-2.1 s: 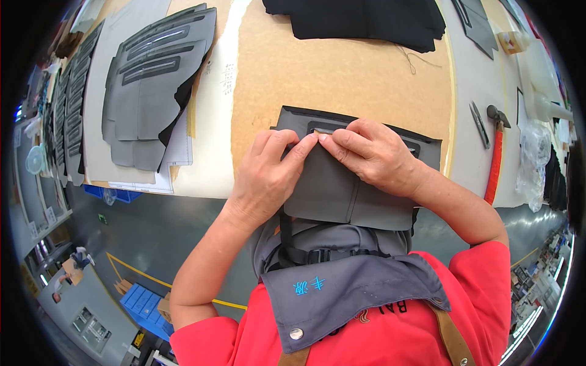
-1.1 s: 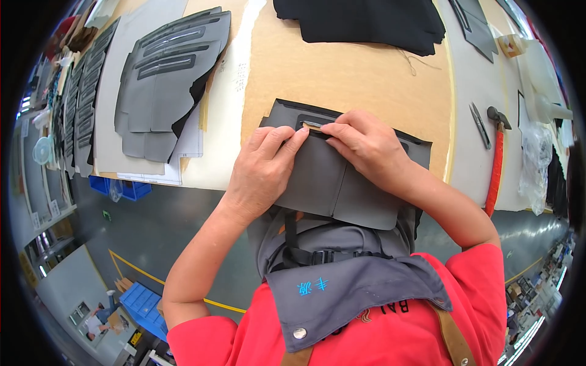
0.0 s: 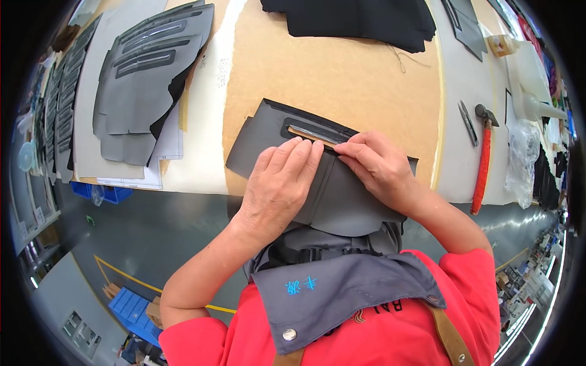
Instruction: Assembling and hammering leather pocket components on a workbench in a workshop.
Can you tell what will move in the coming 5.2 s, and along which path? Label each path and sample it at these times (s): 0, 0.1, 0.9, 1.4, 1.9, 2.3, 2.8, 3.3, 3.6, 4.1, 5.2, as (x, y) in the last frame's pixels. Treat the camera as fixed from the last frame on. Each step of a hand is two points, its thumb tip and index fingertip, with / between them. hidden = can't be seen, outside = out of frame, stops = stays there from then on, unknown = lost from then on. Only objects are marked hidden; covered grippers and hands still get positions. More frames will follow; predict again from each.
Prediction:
gray leather pocket panel with slot and black reverse: (324, 172) (323, 173) (324, 175) (323, 171) (320, 169) (318, 170) (315, 170) (314, 170) (313, 169) (311, 170) (316, 139)
left hand: (300, 173)/(321, 144) (301, 176)/(320, 147) (311, 181)/(330, 152) (308, 175)/(327, 147) (309, 174)/(334, 148) (315, 181)/(341, 152) (327, 187)/(351, 160) (335, 190)/(360, 164) (335, 194)/(360, 169) (335, 197)/(356, 170) (305, 179)/(342, 171)
right hand: (350, 166)/(337, 145) (351, 166)/(339, 151) (360, 175)/(346, 153) (359, 164)/(348, 147) (361, 164)/(357, 153) (370, 172)/(354, 156) (369, 171)/(365, 161) (375, 175)/(374, 166) (378, 176)/(377, 167) (385, 189)/(374, 176) (372, 173)/(370, 159)

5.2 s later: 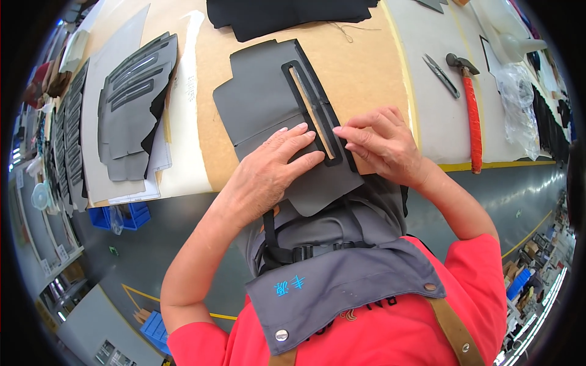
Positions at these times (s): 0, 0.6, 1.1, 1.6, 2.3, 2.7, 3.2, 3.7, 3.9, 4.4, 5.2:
gray leather pocket panel with slot and black reverse: (284, 126) (315, 84) (327, 87) (320, 88) (312, 82) (310, 82) (314, 84) (315, 88) (314, 88) stops
left hand: (284, 167)/(317, 152) (134, 235)/(117, 213) (148, 356)/(134, 358) (178, 170)/(164, 130) (267, 150)/(270, 121) (265, 151)/(269, 121) (247, 148)/(268, 119) (234, 154)/(262, 126) (233, 153)/(261, 126) (232, 153)/(260, 127) (255, 153)/(270, 122)
right hand: (348, 148)/(338, 133) (348, 116)/(350, 107) (342, 130)/(336, 111) (291, 103)/(297, 97) (288, 122)/(294, 116) (300, 127)/(282, 114) (301, 134)/(283, 117) (298, 136)/(282, 119) (296, 137)/(282, 120) (298, 137)/(276, 122) (307, 132)/(291, 123)

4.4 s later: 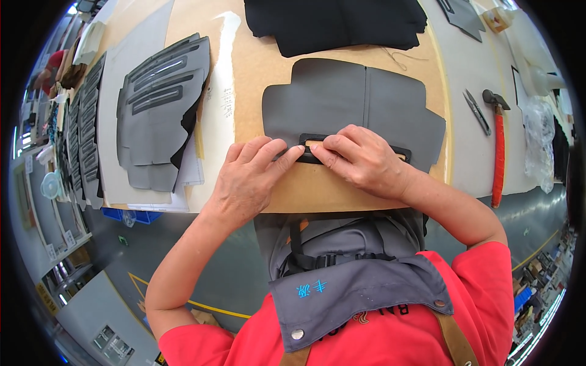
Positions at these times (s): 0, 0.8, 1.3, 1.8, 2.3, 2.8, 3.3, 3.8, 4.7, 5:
gray leather pocket panel with slot and black reverse: (354, 114) (354, 114) (354, 118) (353, 123) (352, 119) (352, 122) (350, 124) (352, 127) stops
left hand: (267, 172)/(299, 149) (291, 174)/(310, 145) (299, 178)/(320, 148) (307, 186)/(324, 153) (305, 184)/(330, 150) (314, 189)/(336, 158) (321, 192)/(340, 165) (326, 199)/(342, 169) stops
right hand: (336, 162)/(317, 146) (346, 158)/(332, 148) (359, 165)/(344, 152) (359, 169)/(357, 158) (367, 167)/(348, 155) (365, 169)/(358, 160) (371, 178)/(358, 162) (373, 185)/(359, 169) (376, 186)/(361, 170) (380, 185)/(369, 169)

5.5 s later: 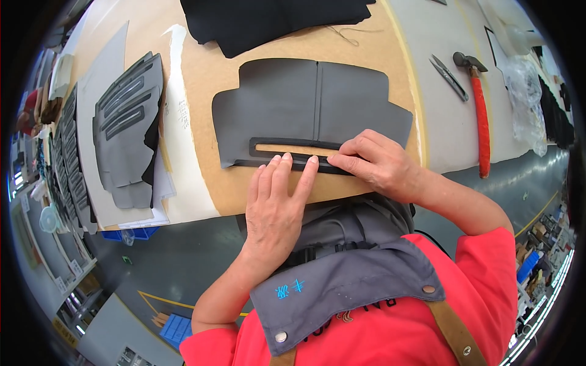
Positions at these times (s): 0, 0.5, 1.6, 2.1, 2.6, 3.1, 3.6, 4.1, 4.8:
red-handled hammer: (482, 112) (482, 112) (482, 112) (482, 112) (482, 112) (485, 107) (396, 165) (404, 174) (358, 171)
left hand: (284, 190)/(312, 157) (299, 188)/(319, 155) (326, 191)/(341, 160) (331, 194)/(347, 161) (329, 195)/(350, 161) (317, 188)/(326, 160) (306, 177)/(302, 152) (306, 177)/(304, 152) (298, 174)/(302, 163)
right hand: (355, 170)/(334, 156) (353, 164)/(339, 152) (375, 166)/(358, 153) (381, 167)/(364, 156) (393, 162)/(375, 155) (476, 111)/(483, 105) (397, 168)/(374, 137) (392, 164)/(376, 139) (372, 163)/(338, 142)

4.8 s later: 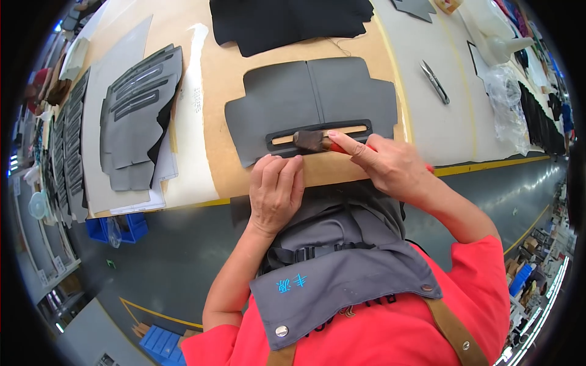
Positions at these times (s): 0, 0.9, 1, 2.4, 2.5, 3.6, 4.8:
gray leather pocket panel with slot and black reverse: (311, 108) (305, 111) (306, 109) (313, 21) (309, 10) (291, 15) (291, 15)
red-handled hammer: (353, 150) (402, 141) (419, 148) hidden hidden (467, 107) (467, 107)
gray leather pocket panel with slot and black reverse: (135, 127) (135, 127) (135, 127) (135, 127) (135, 127) (135, 122) (305, 148)
left hand: (295, 169)/(299, 155) (288, 171)/(294, 161) (287, 170)/(293, 161) (235, 18)/(222, 3) (234, 14)/(214, 0) (142, 145)/(139, 144) (285, 153)/(258, 111)
right hand: (363, 156)/(334, 132) (396, 161)/(387, 131) (399, 161)/(390, 130) outside outside (156, 105)/(158, 94) (284, 108)/(276, 100)

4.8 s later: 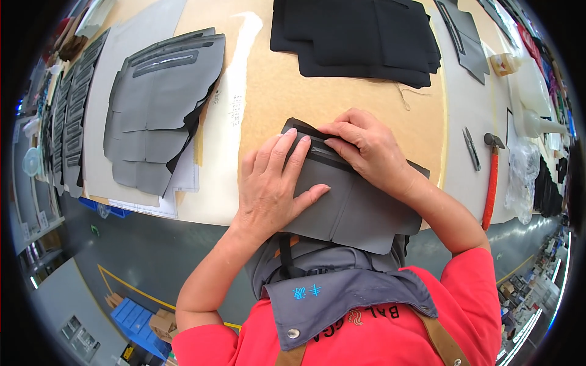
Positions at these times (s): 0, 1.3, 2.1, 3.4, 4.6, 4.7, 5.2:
gray leather pocket panel with slot and black reverse: (344, 190) (341, 197) (338, 197) (336, 201) stops
left hand: (320, 186)/(305, 138) (321, 167)/(300, 126) (334, 174)/(323, 142) (350, 183)/(350, 154) (353, 193)/(363, 164) (358, 196)/(368, 168) (374, 204)/(378, 171)
right hand: (332, 142)/(326, 130) (338, 147)/(322, 132) (356, 157)/(340, 142) (376, 173)/(365, 156) (388, 183)/(378, 170) (389, 185)/(378, 173) (404, 187)/(397, 174)

